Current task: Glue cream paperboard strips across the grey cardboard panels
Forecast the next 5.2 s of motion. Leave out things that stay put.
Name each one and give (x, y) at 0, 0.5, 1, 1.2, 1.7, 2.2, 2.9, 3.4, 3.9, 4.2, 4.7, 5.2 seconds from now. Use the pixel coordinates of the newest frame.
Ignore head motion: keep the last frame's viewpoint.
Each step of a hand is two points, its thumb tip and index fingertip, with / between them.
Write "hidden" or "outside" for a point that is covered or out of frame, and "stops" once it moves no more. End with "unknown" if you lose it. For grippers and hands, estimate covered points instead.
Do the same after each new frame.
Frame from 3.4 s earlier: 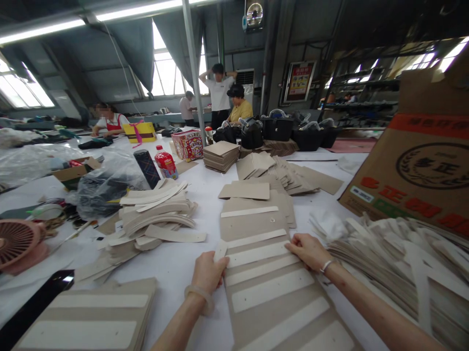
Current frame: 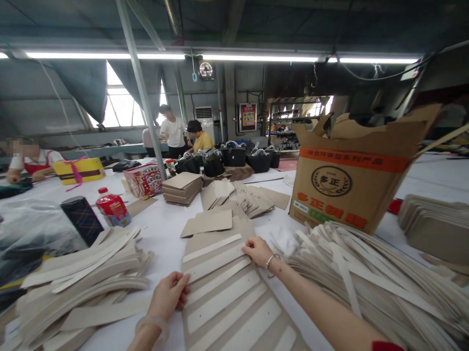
left hand: (191, 273)/(186, 286) (190, 272)/(185, 288) (190, 271)/(186, 286) (187, 273)/(186, 285) (187, 273)/(185, 285) (187, 271)/(186, 285) (187, 272)/(185, 281) (192, 279)/(200, 279) (208, 274)/(209, 254) (210, 275)/(209, 255) (211, 330)/(207, 300) outside
right hand: (245, 249)/(247, 253) (244, 248)/(246, 252) (244, 249)/(247, 253) (244, 248)/(248, 254) (242, 248)/(248, 255) (242, 248)/(248, 254) (243, 248)/(248, 253) (242, 246)/(240, 251) (222, 265)/(220, 244) unknown

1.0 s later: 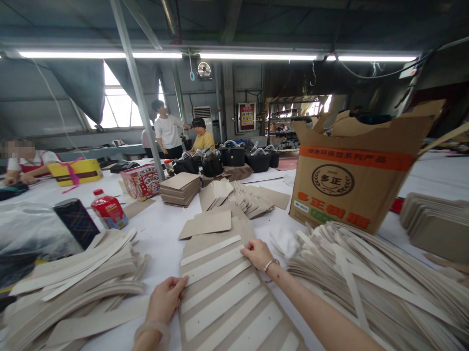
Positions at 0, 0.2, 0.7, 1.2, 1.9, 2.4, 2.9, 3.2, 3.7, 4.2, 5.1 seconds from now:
left hand: (187, 276)/(184, 291) (185, 277)/(183, 290) (184, 277)/(183, 289) (184, 275)/(183, 290) (185, 276)/(182, 285) (190, 284)/(198, 283) (206, 278)/(208, 257) (208, 279)/(207, 258) (209, 340)/(205, 307) outside unknown
right hand: (244, 251)/(247, 255) (243, 250)/(248, 256) (242, 250)/(248, 257) (242, 250)/(248, 257) (242, 250)/(248, 255) (242, 248)/(239, 253) (221, 269)/(218, 246) unknown

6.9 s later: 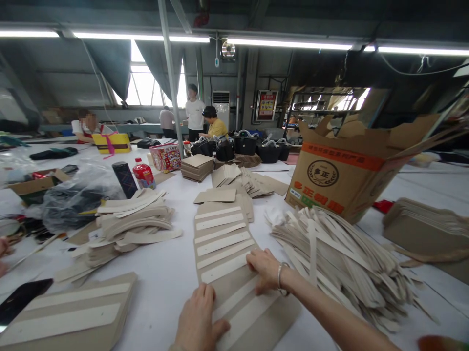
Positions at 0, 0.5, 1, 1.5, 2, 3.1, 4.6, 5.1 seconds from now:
grey cardboard panel with cream strips: (251, 314) (240, 280) (246, 287) (247, 298) (246, 300) (247, 318) (253, 302) (253, 302)
grey cardboard panel with cream strips: (226, 267) (227, 267) (229, 267) (231, 266) (231, 267) (239, 272) (241, 268) (243, 266)
left hand: (221, 326)/(218, 306) (215, 279)/(212, 260) (216, 295)/(213, 270) (217, 303)/(217, 278) (216, 302)/(218, 274) (214, 305)/(216, 281) unknown
right hand: (256, 299)/(252, 274) (248, 265)/(240, 244) (249, 281)/(247, 261) (248, 284)/(247, 267) (248, 284)/(244, 263) (257, 262)/(256, 259) (255, 252)/(252, 249) (255, 253)/(253, 250)

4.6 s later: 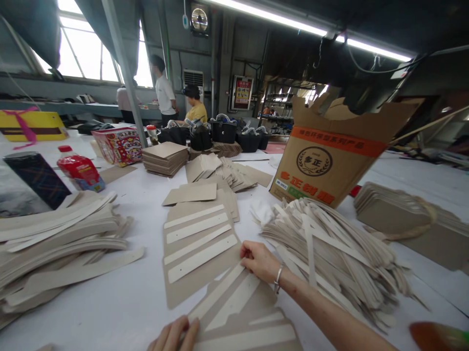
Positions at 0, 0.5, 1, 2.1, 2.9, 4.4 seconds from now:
grey cardboard panel with cream strips: (253, 341) (253, 341) (253, 341) outside outside (211, 267)
grey cardboard panel with cream strips: (233, 302) (236, 299) (233, 315) outside outside hidden
right hand: (246, 263)/(242, 260) (245, 264)/(242, 260) (242, 269)/(241, 277) outside/(277, 329) (269, 344)/(254, 297) (229, 258)/(218, 233)

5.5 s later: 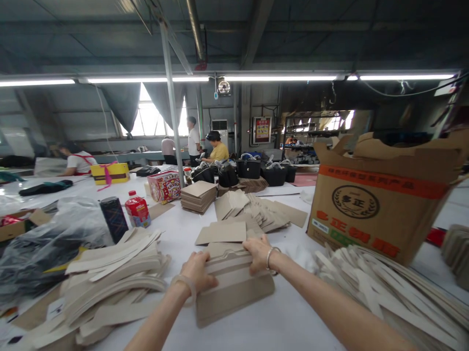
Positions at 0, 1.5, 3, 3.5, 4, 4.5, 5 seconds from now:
grey cardboard panel with cream strips: (234, 288) outside outside outside outside hidden hidden
plain grey cardboard panel: (222, 233) (222, 233) (222, 233) (222, 233) (222, 233) (222, 231) (224, 224)
stack of plain grey cardboard panels: (224, 249) (224, 249) (224, 249) (224, 249) (224, 249) (224, 249) (239, 264)
left hand: (214, 282)/(210, 266) outside unknown
right hand: (252, 275)/(248, 256) outside unknown

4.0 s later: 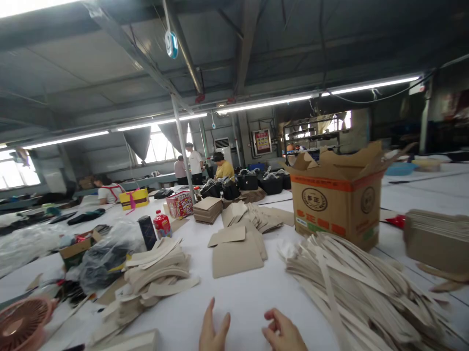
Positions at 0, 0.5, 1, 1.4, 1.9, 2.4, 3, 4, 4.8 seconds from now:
plain grey cardboard panel: (227, 236) (226, 235) (227, 228) (237, 233) stops
stack of plain grey cardboard panels: (237, 257) (237, 257) (240, 257) (234, 260) (238, 274) (243, 286) (247, 291) (246, 297) (245, 302)
left hand: (226, 316)/(214, 302) (235, 275)/(224, 262) (234, 271)/(225, 262) unknown
right hand: (263, 316)/(261, 309) (234, 243)/(235, 232) (241, 234)/(235, 231) (250, 263)/(251, 255) (253, 266)/(256, 250) (260, 275)/(262, 262) (262, 263)/(265, 256) (263, 274)/(266, 269) (268, 283)/(271, 279)

